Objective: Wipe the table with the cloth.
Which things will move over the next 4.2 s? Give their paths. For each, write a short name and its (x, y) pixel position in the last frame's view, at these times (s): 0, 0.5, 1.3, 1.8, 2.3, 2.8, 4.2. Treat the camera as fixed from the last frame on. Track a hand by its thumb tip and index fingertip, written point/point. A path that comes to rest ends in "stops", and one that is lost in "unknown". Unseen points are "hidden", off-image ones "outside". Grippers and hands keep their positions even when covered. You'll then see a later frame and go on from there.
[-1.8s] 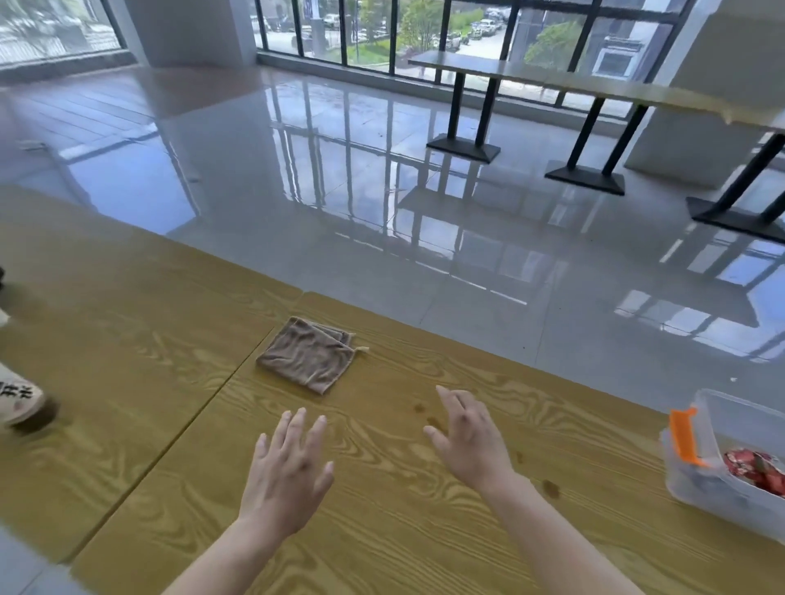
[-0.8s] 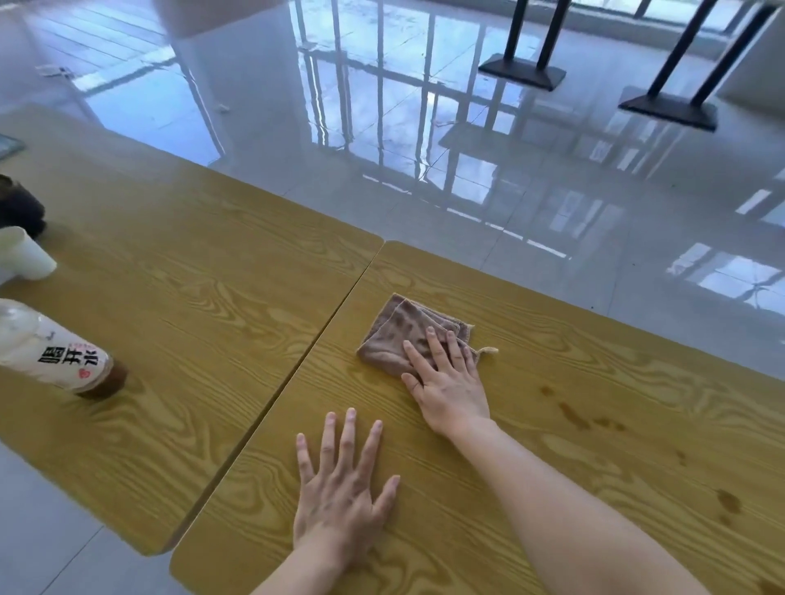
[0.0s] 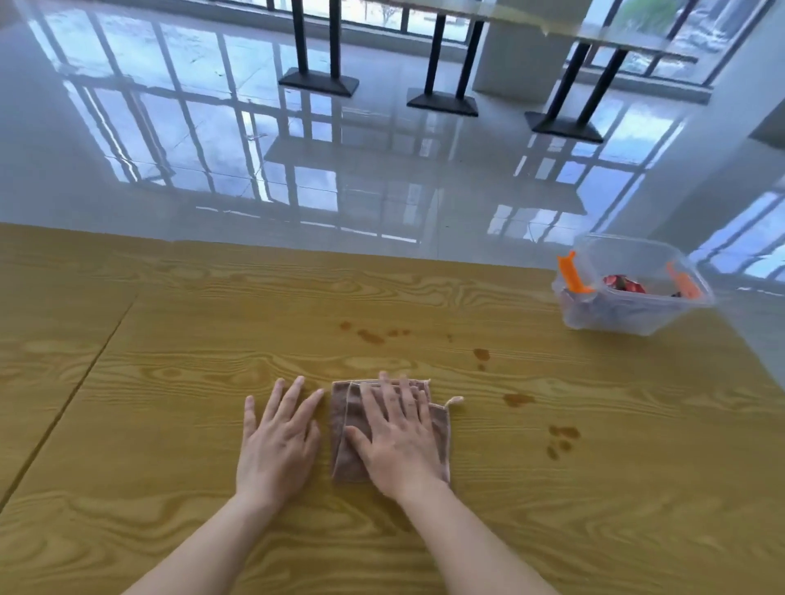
folded brown cloth: (389, 432) (594, 521) (616, 526) (598, 487) (605, 468) (593, 447) (547, 455)
left hand: (315, 421)/(320, 387) (396, 433)/(373, 386) stops
right hand: (348, 424)/(361, 384) (539, 492)/(572, 453) (554, 525)/(583, 472) (538, 485)/(565, 434) (549, 461)/(577, 419) (539, 437)/(571, 403) (494, 468)/(512, 414)

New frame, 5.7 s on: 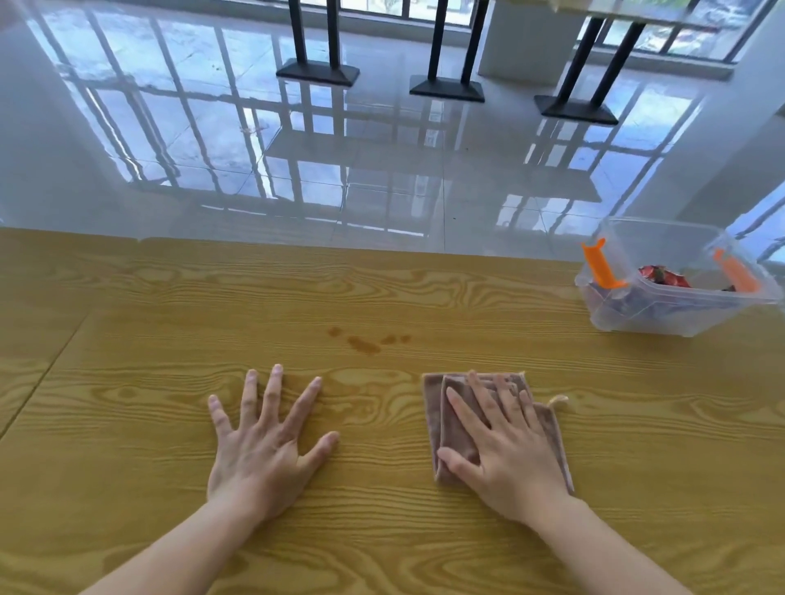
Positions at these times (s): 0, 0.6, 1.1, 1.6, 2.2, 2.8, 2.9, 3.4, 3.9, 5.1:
folded brown cloth: (493, 432) (481, 369) (463, 376) (458, 375) (408, 352) (363, 351) (357, 407) (330, 399) (323, 358) (203, 335)
left hand: (331, 432)/(312, 374) (332, 433)/(311, 375) (333, 432)/(313, 374) (331, 432)/(310, 374) (230, 417)/(223, 364) (226, 417)/(220, 364) (228, 418)/(220, 365) (229, 418)/(220, 365) (228, 418)/(220, 364) (134, 392)/(138, 362)
right hand: (443, 448)/(455, 389) (433, 372)/(453, 330) (416, 385)/(427, 337) (409, 370)/(433, 332) (359, 347)/(384, 313) (308, 360)/(326, 317) (306, 436)/(311, 380) (282, 429)/(283, 374) (270, 381)/(280, 331) (154, 371)/(144, 331)

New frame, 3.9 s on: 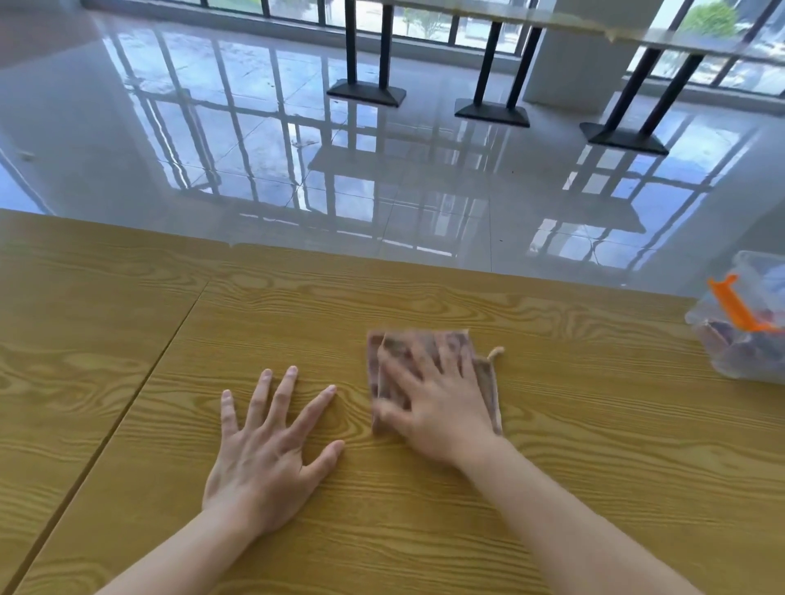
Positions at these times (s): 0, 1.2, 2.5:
folded brown cloth: (432, 383) (305, 347) (255, 320)
left hand: (339, 442)/(328, 381) (255, 406)/(250, 373) (245, 343)/(238, 295)
right hand: (377, 403)/(383, 349) (257, 382)/(246, 339) (249, 336)/(270, 291)

